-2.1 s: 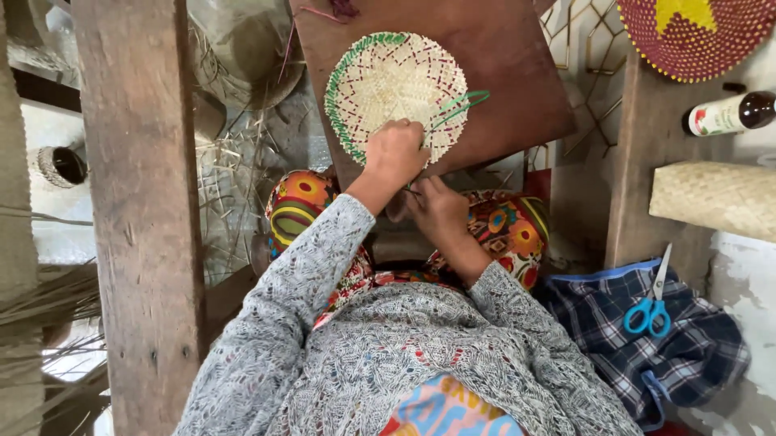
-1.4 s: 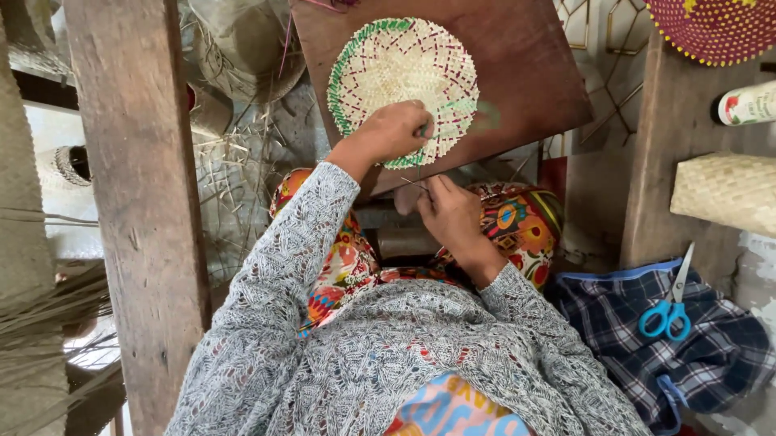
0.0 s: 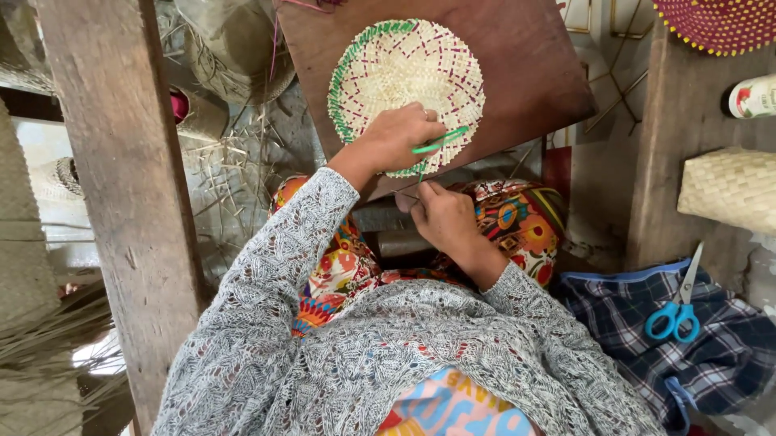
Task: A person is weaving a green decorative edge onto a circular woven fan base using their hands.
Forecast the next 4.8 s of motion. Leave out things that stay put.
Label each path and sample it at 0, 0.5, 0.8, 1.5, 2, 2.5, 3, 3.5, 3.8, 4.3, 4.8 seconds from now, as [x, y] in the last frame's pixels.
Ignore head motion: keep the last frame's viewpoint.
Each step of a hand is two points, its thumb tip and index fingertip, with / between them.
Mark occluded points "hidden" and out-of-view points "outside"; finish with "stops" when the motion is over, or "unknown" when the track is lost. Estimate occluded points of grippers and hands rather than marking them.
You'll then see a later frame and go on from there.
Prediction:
round woven straw fan base: [406, 97] [408, 99] [409, 98] [383, 143] [402, 106] [416, 94] [410, 97] [406, 93] [408, 96] [415, 88] [409, 88]
green fiber strand: [438, 143] [432, 119] [425, 163] [390, 233] [393, 203] [396, 215] [385, 239] [385, 211] [396, 220] [405, 192] [416, 160]
long metal needle: [410, 196] hidden hidden hidden hidden hidden hidden hidden hidden hidden [417, 150]
left hand: [432, 152]/[429, 146] [427, 161]/[427, 145] [430, 155]/[436, 130] [377, 220]/[377, 220] [398, 171]/[405, 174] [412, 162]/[411, 164] [419, 165]/[412, 163] [418, 163]/[415, 157] [418, 174]/[411, 163] [418, 169]/[415, 174] [415, 164]/[410, 162]
right hand: [419, 205]/[422, 199] [409, 216]/[415, 210] [389, 258]/[385, 249] [397, 270]/[392, 272] [362, 309]/[364, 306] [413, 186]/[404, 177] [380, 229]/[370, 225] [357, 265]/[337, 263] [420, 152]/[410, 141] [425, 160]/[429, 164] [425, 153]/[423, 148]

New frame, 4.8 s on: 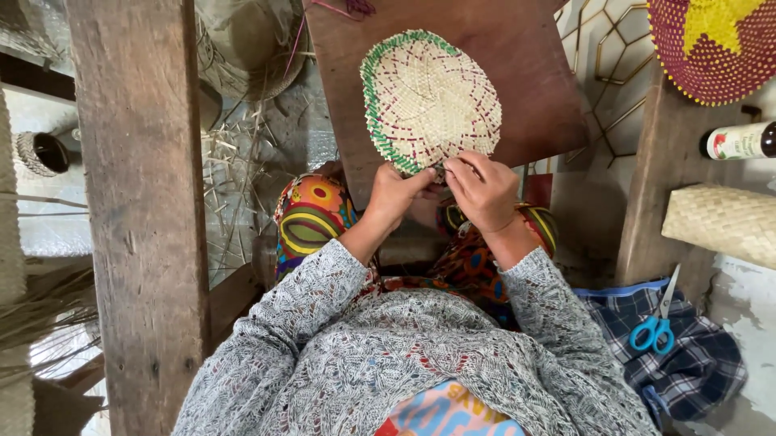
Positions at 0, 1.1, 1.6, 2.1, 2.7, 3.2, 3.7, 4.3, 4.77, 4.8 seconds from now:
round woven straw fan base: [432, 104] [425, 114] [422, 115] [428, 116] [429, 118] [436, 122] [419, 111] [417, 110] [412, 114] [411, 115]
green fiber strand: [434, 173] [408, 227] [400, 242] [439, 227] [427, 213] [419, 203] [377, 270] [489, 207] [505, 195] [523, 203]
long metal needle: [441, 163] [428, 200] [415, 219] [394, 239] hidden hidden hidden [524, 179] [641, 181] [641, 181]
left hand: [429, 177]/[423, 174] [431, 175]/[424, 168] [430, 178]/[425, 173] [435, 181]/[432, 172] [433, 185]/[432, 175] [427, 183]/[424, 173] [426, 170]/[420, 164] [432, 180]/[434, 167] [428, 177]/[440, 191] [427, 175]/[440, 191]
right hand: [448, 167]/[448, 162] [413, 202]/[417, 213] [395, 222]/[406, 237] [380, 242]/[390, 254] [380, 259]/[387, 263] [382, 271]/[381, 266] [463, 202]/[455, 209] [517, 184]/[512, 173] [612, 189]/[615, 181] [610, 190]/[612, 181]

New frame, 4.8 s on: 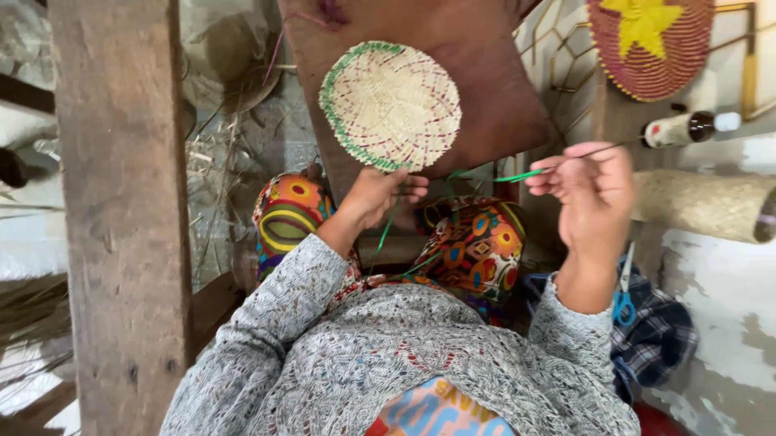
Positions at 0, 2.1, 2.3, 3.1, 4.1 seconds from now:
round woven straw fan base: [390, 107] [387, 90] [387, 94] [383, 108] [383, 108]
green fiber strand: [497, 179] hidden [337, 274] [404, 238] [452, 109]
left hand: [407, 168]/[419, 183] [413, 163]/[416, 145] [411, 164]/[414, 157] [393, 199]/[399, 185] [447, 141]/[450, 141]

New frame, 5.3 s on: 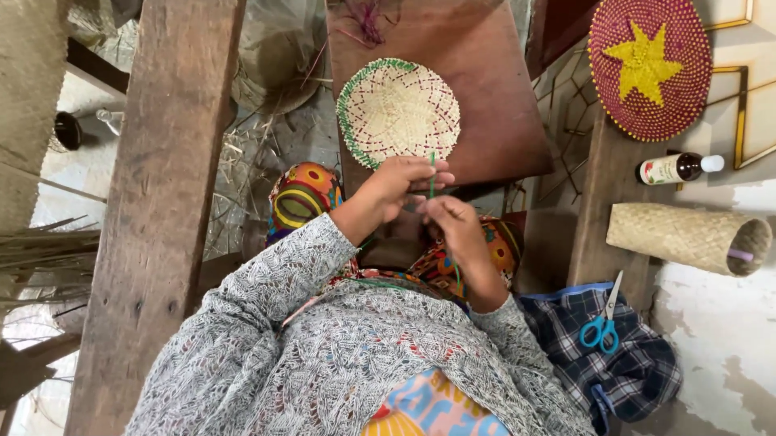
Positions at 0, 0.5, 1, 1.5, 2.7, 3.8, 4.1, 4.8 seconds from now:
round woven straw fan base: [398, 115] [398, 115] [398, 115] [398, 115] [402, 107] [402, 103] stops
green fiber strand: [433, 182] [408, 247] [410, 254] [380, 231] [379, 220] [381, 220] [382, 221] [389, 216]
long metal needle: hidden hidden [457, 169] [447, 185] hidden [406, 200] stops
left hand: [434, 171]/[447, 166] [433, 189]/[434, 190] [414, 198]/[412, 205] [374, 187]/[361, 172] [409, 165]/[396, 157] [410, 165]/[410, 158] stops
right hand: [428, 200]/[421, 208] [443, 182]/[437, 179] [428, 188]/[431, 187] [431, 213]/[432, 203] [403, 213]/[404, 209] [395, 217]/[400, 216] stops

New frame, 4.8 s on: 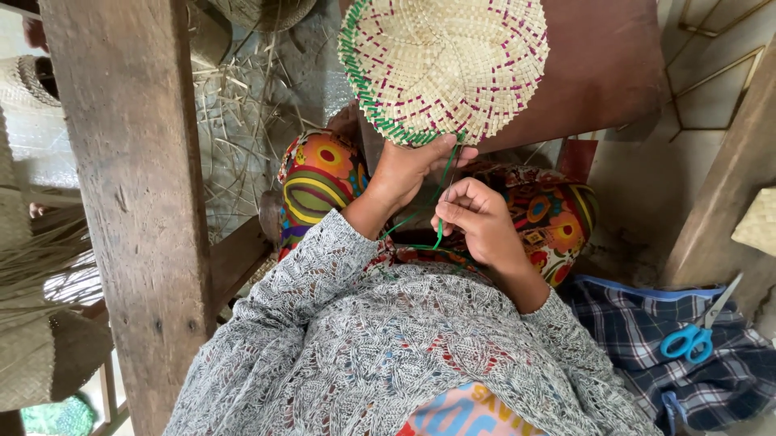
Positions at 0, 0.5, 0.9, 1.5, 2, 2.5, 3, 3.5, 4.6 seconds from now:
round woven straw fan base: [444, 55] [449, 62] [448, 57] [460, 68] [453, 65] [465, 71] [451, 64] [456, 54] [458, 58]
long metal needle: [451, 184] [449, 184] [452, 182] [455, 179] [451, 180] [459, 171] [450, 177] [453, 174] [487, 111]
left hand: [454, 137]/[454, 125] [459, 139]/[457, 127] [459, 138]/[456, 125] [462, 147]/[450, 134] [463, 141]/[450, 147] [470, 145]/[452, 125] [461, 141]/[450, 135] [468, 140]/[453, 124] [469, 128]/[464, 108]
right hand: [436, 206]/[442, 205] [441, 194]/[445, 192] [440, 194]/[444, 192] [445, 187]/[449, 183] [436, 198]/[446, 165] [452, 177]/[456, 170] [437, 196]/[449, 159] [440, 190]/[445, 167] [499, 87]/[498, 98]

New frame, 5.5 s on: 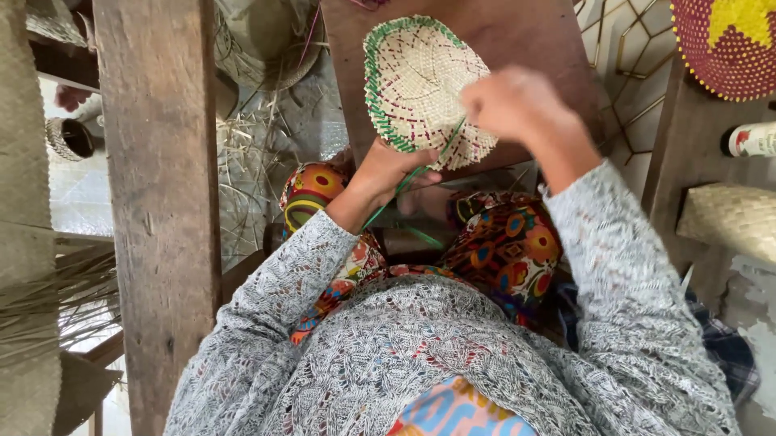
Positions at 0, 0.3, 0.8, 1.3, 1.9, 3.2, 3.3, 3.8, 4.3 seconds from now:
round woven straw fan base: [429, 92] [429, 111] [420, 100] [421, 101] [419, 99] [434, 109] [437, 112] [431, 102] [421, 91]
green fiber strand: [418, 173] [469, 127] [444, 90] [440, 95] [457, 105] [445, 164] [448, 161] [500, 168] [462, 142]
long metal needle: hidden hidden hidden [459, 138] [455, 149] hidden hidden [489, 111] [479, 71]
left hand: [438, 153]/[430, 136] [425, 166]/[424, 165] [426, 156]/[426, 165] [425, 160]/[425, 158] [430, 160]/[421, 148] [432, 168]/[423, 157] [434, 169]/[425, 156] [428, 164]/[424, 148] [418, 145]/[418, 150]
right hand: [482, 119]/[479, 128] [558, 45]/[548, 45] [484, 104]/[493, 112] [475, 106]/[490, 117] [462, 124]/[470, 129] [470, 147]/[469, 138] [462, 151]/[465, 134] [525, 70]/[523, 76] [504, 138]/[518, 147]

